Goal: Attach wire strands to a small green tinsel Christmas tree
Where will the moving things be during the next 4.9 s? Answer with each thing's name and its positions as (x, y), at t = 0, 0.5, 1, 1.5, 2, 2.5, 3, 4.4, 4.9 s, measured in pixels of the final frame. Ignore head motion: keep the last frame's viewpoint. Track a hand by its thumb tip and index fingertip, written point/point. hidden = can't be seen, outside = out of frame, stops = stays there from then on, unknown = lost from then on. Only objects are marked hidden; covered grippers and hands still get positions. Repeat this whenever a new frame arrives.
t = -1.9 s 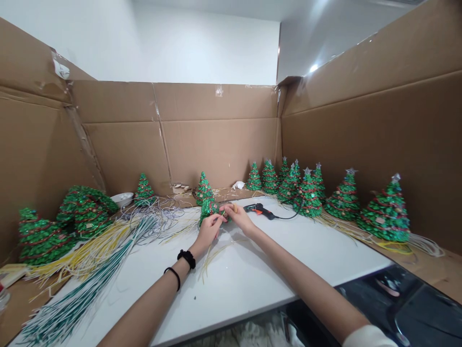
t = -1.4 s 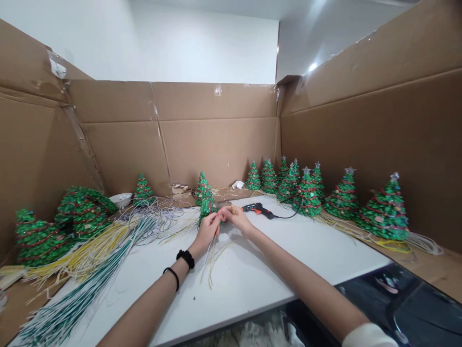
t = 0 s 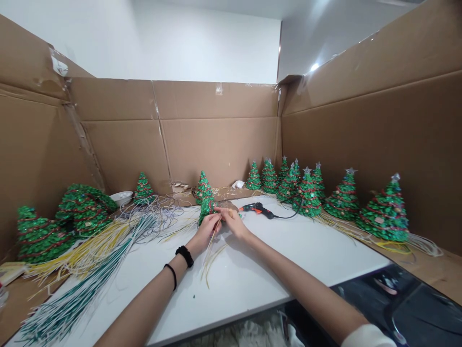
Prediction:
small green tinsel Christmas tree: (208, 208) (208, 208) (208, 208) (208, 208) (208, 208) (208, 208) (208, 208) (214, 214) (214, 216)
wooden-handled hook tool: (230, 212) (230, 211) (241, 200) (262, 196) (267, 193) (227, 215) (229, 213) (235, 211) (234, 210)
yellow wire strand: (212, 238) (212, 238) (221, 225) (236, 212) (236, 211) (222, 216) (219, 210) (208, 232) (210, 229)
left hand: (222, 213)/(219, 225) (220, 212)/(220, 218) (227, 218)/(226, 224) (230, 220)/(230, 225) (227, 218)/(227, 223) (224, 215)/(223, 221) (218, 210)/(217, 216) (202, 221)/(203, 223) (204, 216)/(203, 224)
right hand: (220, 207)/(212, 212) (219, 208)/(217, 216) (236, 194)/(232, 197) (257, 193)/(251, 190) (263, 189)/(260, 187) (228, 214)/(217, 211) (226, 210)/(220, 212) (231, 209)/(229, 210) (233, 208)/(230, 209)

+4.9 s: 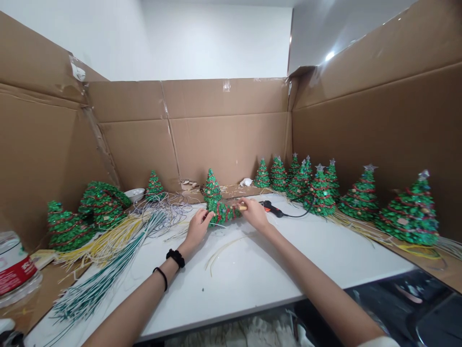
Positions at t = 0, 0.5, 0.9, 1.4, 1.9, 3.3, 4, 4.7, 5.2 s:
wooden-handled hook tool: (242, 207) (240, 211) (240, 212) (239, 212) (238, 212) (240, 212) (235, 216) stops
left hand: (212, 213)/(211, 220) (203, 210)/(206, 218) (194, 219)/(200, 221) (194, 218)/(194, 221) (204, 209)/(207, 215) (213, 215)/(211, 217) (205, 210)/(209, 216) (206, 212)/(209, 215) (205, 212)/(209, 212)
right hand: (240, 206)/(238, 207) (240, 212)/(236, 212) (241, 212)/(236, 211) (240, 213)/(236, 212) (239, 213)/(233, 212) (239, 210)/(236, 211) (238, 214)/(230, 215) stops

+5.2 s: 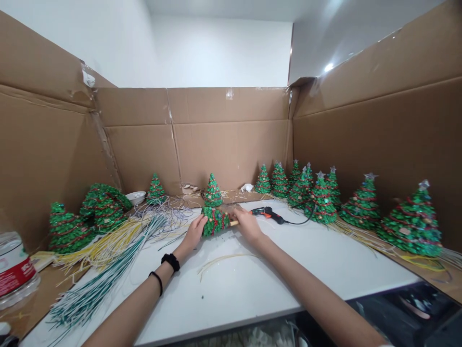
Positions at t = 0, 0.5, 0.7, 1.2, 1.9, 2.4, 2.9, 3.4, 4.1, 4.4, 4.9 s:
left hand: (207, 217)/(211, 216) (207, 217)/(212, 219) (208, 217)/(211, 221) (208, 217)/(211, 221) (208, 217)/(210, 223) (208, 217)/(208, 224) stops

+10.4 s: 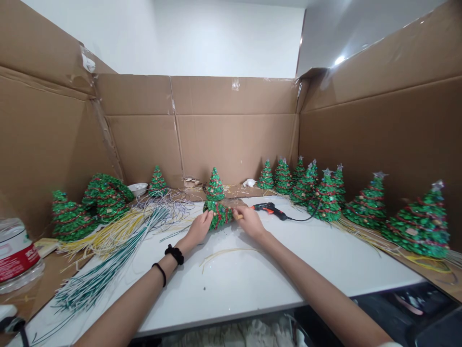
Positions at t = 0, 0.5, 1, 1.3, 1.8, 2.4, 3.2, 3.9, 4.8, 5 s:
wooden-handled hook tool: (238, 216) (239, 216) (223, 245) (214, 257) (224, 231) (227, 225) (228, 214) (230, 213) (233, 212) (236, 208)
yellow wire strand: (223, 251) (223, 251) (211, 255) (208, 255) (214, 228) (219, 219) (202, 202) (217, 209) (222, 210) (223, 209)
left hand: (212, 212)/(211, 221) (211, 210)/(212, 219) (212, 209)/(213, 216) (212, 208)/(212, 215) (206, 208)/(207, 215) (217, 214)/(218, 222) (177, 200)/(181, 204) (209, 212)/(215, 208) (218, 210)/(221, 218) (217, 210)/(219, 217)
right hand: (235, 211)/(236, 219) (234, 208)/(235, 216) (211, 248)/(208, 245) (207, 262)/(204, 262) (220, 226)/(215, 230) (224, 217)/(219, 216) (229, 215)/(224, 213) (230, 214)/(226, 213) (230, 212)/(227, 212) (228, 208)/(230, 209)

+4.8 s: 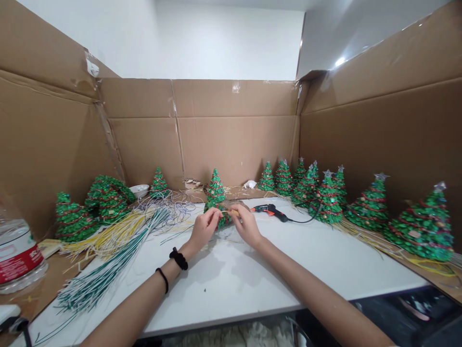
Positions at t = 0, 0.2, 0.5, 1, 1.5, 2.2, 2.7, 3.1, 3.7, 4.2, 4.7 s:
wooden-handled hook tool: (234, 213) (237, 210) (241, 207) (244, 207) (242, 208) (246, 205) (247, 203) (251, 203) (248, 203) (242, 209) (245, 206)
yellow wire strand: (223, 211) (223, 210) (225, 208) (226, 210) (226, 210) (229, 213) (231, 217) stops
left hand: (219, 212)/(221, 219) (217, 211)/(220, 218) (217, 211)/(219, 218) (219, 215)/(221, 223) (220, 214)/(221, 219) (224, 218)/(229, 215) (226, 220)/(232, 219) (228, 224)/(233, 225) (228, 224)/(231, 225) stops
right hand: (231, 213)/(228, 214) (229, 209)/(231, 211) (234, 205)/(234, 213) (235, 203)/(240, 216) (233, 205)/(238, 216) (235, 203)/(236, 208) (237, 202)/(238, 205) (241, 201)/(241, 201) (237, 203)/(233, 201) (233, 206)/(229, 207) (237, 203)/(234, 204)

